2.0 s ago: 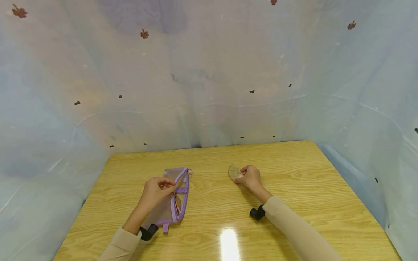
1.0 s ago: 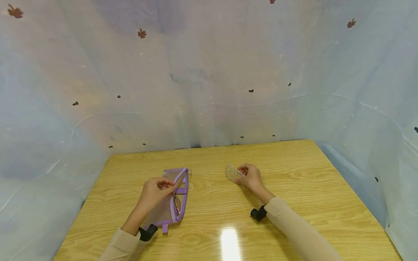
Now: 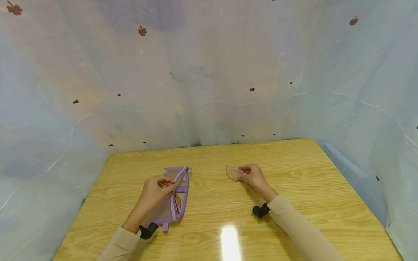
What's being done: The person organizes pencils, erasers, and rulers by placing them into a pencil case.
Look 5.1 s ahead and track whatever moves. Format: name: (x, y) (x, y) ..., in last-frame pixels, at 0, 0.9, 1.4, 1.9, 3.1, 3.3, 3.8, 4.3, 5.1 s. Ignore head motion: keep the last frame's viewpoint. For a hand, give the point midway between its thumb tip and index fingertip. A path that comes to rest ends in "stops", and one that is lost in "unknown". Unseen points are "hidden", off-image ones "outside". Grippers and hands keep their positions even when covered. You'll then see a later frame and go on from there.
clear plastic protractor: (233, 173) (234, 173) (235, 173) (234, 174) (225, 177) (223, 177) (218, 177) (213, 179) (205, 182)
right hand: (236, 174) (238, 172) (237, 171) (238, 171) (230, 174) (228, 175) (222, 175) (218, 177) (210, 179)

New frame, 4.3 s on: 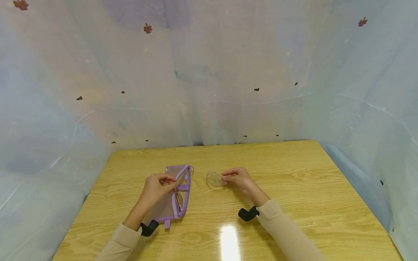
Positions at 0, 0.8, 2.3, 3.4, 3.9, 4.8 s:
clear plastic protractor: (216, 179) (207, 181) (194, 185) (187, 188) (185, 189) (184, 191)
right hand: (220, 177) (212, 179) (198, 183) (191, 188) stops

